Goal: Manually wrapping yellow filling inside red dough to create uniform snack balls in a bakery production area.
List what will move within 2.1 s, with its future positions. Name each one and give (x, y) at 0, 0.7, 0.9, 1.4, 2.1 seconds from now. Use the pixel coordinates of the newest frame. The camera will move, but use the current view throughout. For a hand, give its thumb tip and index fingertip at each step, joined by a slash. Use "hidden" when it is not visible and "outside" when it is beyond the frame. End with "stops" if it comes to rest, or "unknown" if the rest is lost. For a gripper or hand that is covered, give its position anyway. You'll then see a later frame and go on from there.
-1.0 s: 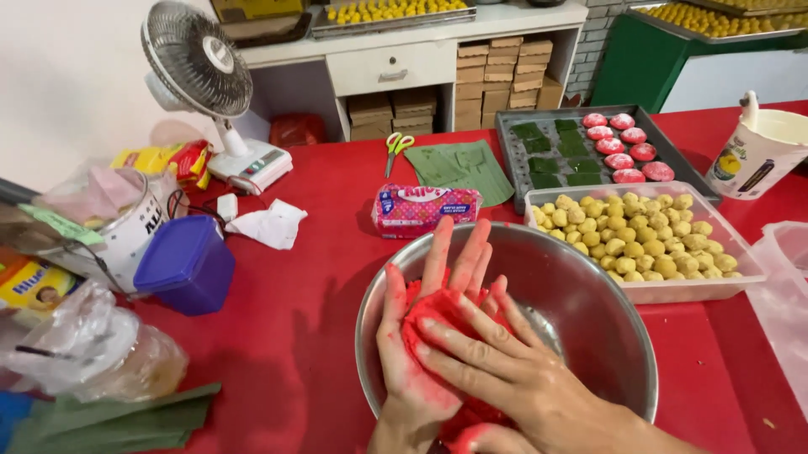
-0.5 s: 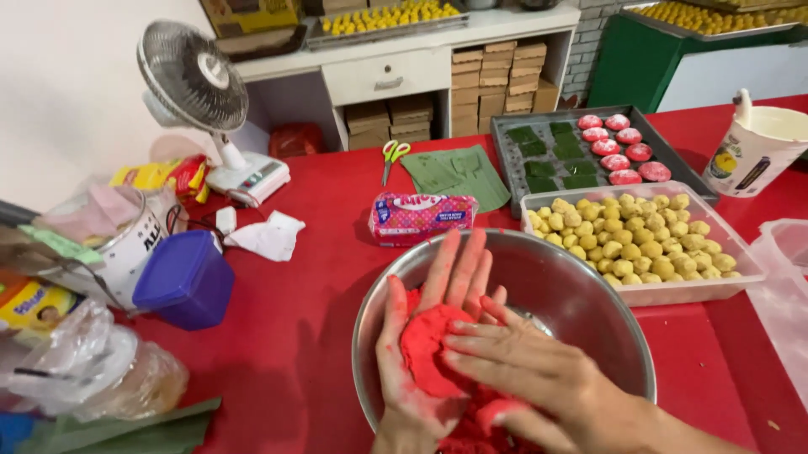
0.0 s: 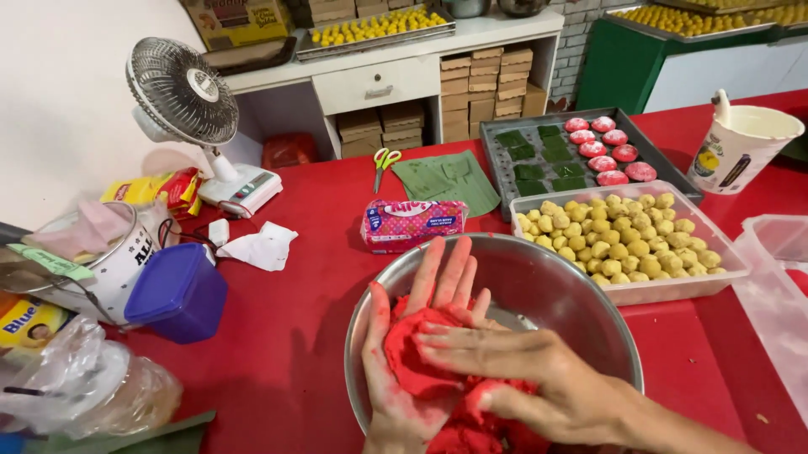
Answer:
flattened red dough piece: (423, 353) (434, 344) (440, 330) (438, 321) (427, 355)
left hand: (375, 284)/(439, 239) (385, 283)/(447, 237) (392, 281)/(451, 242) (389, 279)/(446, 241) (370, 293)/(436, 237)
right hand: (480, 404)/(429, 354) (596, 234)/(579, 205) (587, 209)/(575, 194) (532, 230)/(524, 214) (470, 379)/(452, 346)

